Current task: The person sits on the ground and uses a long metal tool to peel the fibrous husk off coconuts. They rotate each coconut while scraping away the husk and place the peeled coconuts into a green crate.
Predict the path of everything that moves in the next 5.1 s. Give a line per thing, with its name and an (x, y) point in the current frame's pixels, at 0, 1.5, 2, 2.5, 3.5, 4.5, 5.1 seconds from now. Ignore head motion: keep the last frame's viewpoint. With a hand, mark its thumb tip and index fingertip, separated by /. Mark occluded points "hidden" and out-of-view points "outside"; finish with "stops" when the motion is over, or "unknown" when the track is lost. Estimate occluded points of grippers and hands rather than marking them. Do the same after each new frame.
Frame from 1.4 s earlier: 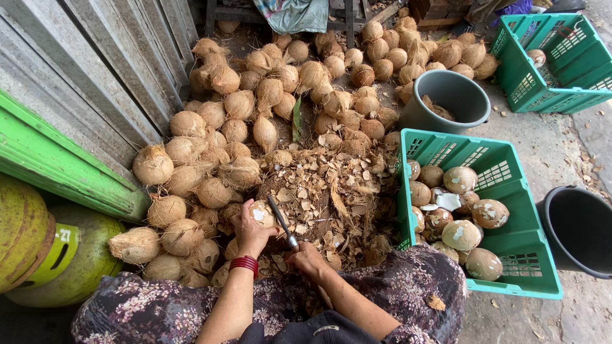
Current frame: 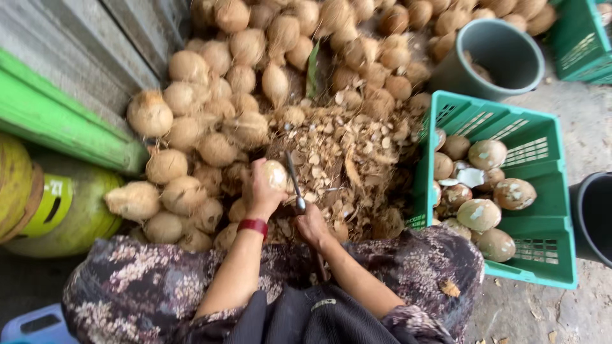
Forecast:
right hand: (303, 215)/(299, 202) (300, 228)/(298, 216) (299, 221)/(297, 215) (299, 222)/(300, 220) stops

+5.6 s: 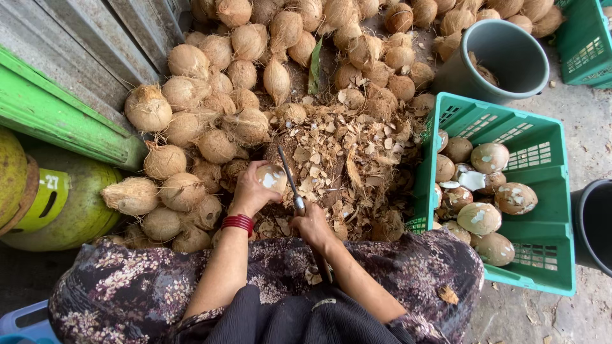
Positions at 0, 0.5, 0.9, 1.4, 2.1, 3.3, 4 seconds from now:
metal cleaver with long handle: (295, 191) (298, 192) (296, 192) (282, 199) (302, 199) stops
pale coconut with white patches: (270, 180) (263, 185) (264, 185) (266, 185) (267, 195) (274, 180) (277, 177)
left hand: (281, 199)/(265, 162) (267, 186)/(258, 171) (275, 190)/(259, 171) (277, 186)/(261, 170) (278, 191)/(265, 176) (294, 186)/(272, 165) (296, 197)/(269, 162)
right hand: (296, 218)/(295, 213) (297, 226)/(299, 221) (299, 224)/(297, 214) (301, 227)/(293, 221) (301, 226)/(303, 223) (309, 230)/(303, 221) (301, 231)/(304, 225)

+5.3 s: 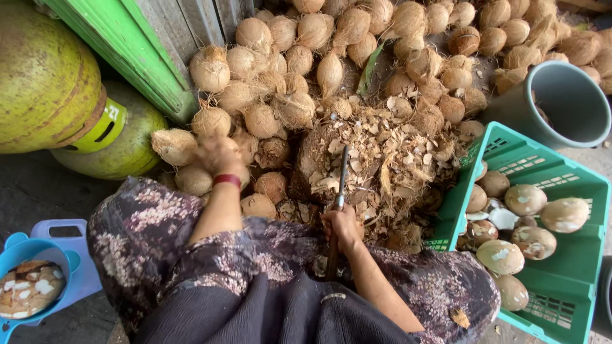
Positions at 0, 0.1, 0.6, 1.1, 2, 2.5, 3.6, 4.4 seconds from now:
metal cleaver with long handle: (340, 194) (340, 195) (330, 193) (349, 187) (355, 184) (336, 190) (384, 173) (351, 175)
brown fibrous coconut: (218, 157) (223, 154) (259, 154) (310, 146) (314, 157) stops
left hand: (244, 149)/(232, 136) (232, 160)/(220, 142) (276, 159)/(237, 142) (298, 144)/(299, 121) (318, 180)/(314, 139) (318, 180)/(308, 132) (307, 182)/(316, 139) (299, 176)/(314, 143)
right hand: (324, 217)/(326, 217) (323, 217)/(326, 216) (320, 219)/(324, 216) (328, 206)/(329, 207) (330, 200)/(334, 203) (325, 214)/(328, 212) (346, 203)/(350, 207) (336, 207)/(341, 206)

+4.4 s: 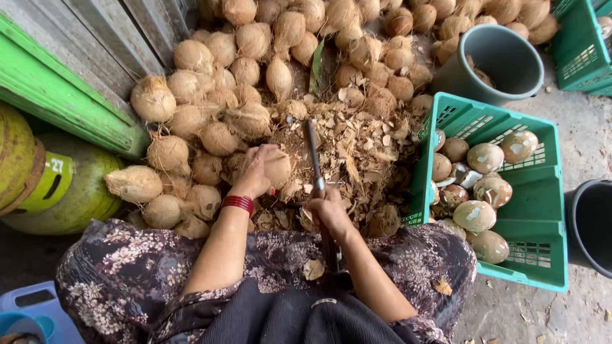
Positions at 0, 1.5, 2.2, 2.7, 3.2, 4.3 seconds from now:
metal cleaver with long handle: (318, 174) (300, 189) (338, 158) (327, 170) (313, 185) (301, 192)
brown fibrous coconut: (271, 167) (240, 160) (275, 158) (275, 175) (274, 175) (272, 168)
left hand: (268, 186)/(276, 151) (246, 154)/(229, 144) (288, 178)/(270, 146) (284, 196)/(275, 154) (286, 190)/(265, 155) (286, 189)/(265, 151)
right hand: (310, 208)/(314, 206) (303, 216)/(304, 215) (320, 204)/(327, 200) (313, 205)/(316, 202) (308, 215)/(311, 210) (297, 225)/(298, 217)

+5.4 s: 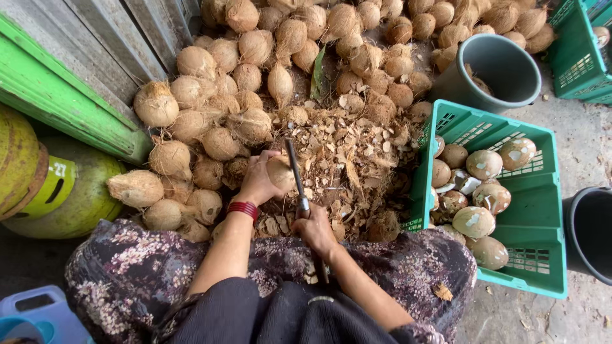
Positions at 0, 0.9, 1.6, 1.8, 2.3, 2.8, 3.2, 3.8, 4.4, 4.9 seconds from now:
metal cleaver with long handle: (301, 193) (310, 197) (304, 193) (304, 185) (310, 185) (312, 191) (300, 182) (305, 187) (302, 189) (312, 188)
left hand: (286, 195)/(279, 154) (289, 192)/(281, 154) (295, 184)/(285, 154) (293, 187)/(284, 150) (298, 188)/(287, 154) (294, 185)/(281, 144) (288, 188)/(277, 149) stops

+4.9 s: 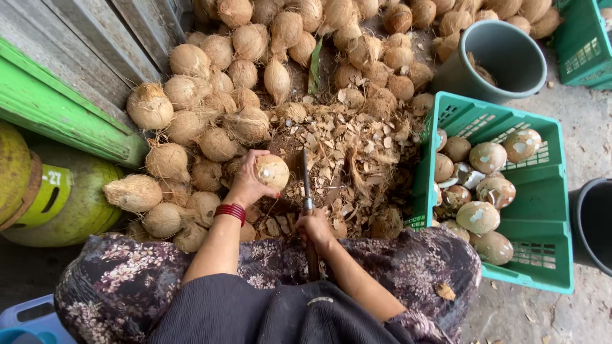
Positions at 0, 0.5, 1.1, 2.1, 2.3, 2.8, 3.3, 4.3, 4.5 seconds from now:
metal cleaver with long handle: (308, 194) (302, 201) (308, 194) (316, 181) (300, 201) (301, 201) (287, 200) (304, 200) (294, 195)
left hand: (284, 194)/(269, 151) (285, 197)/(271, 161) (286, 194)/(272, 156) (281, 200)/(273, 162) (284, 200)/(276, 163) (284, 199)/(276, 164) (286, 191)/(268, 164) (279, 202)/(270, 159) (283, 200)/(268, 157)

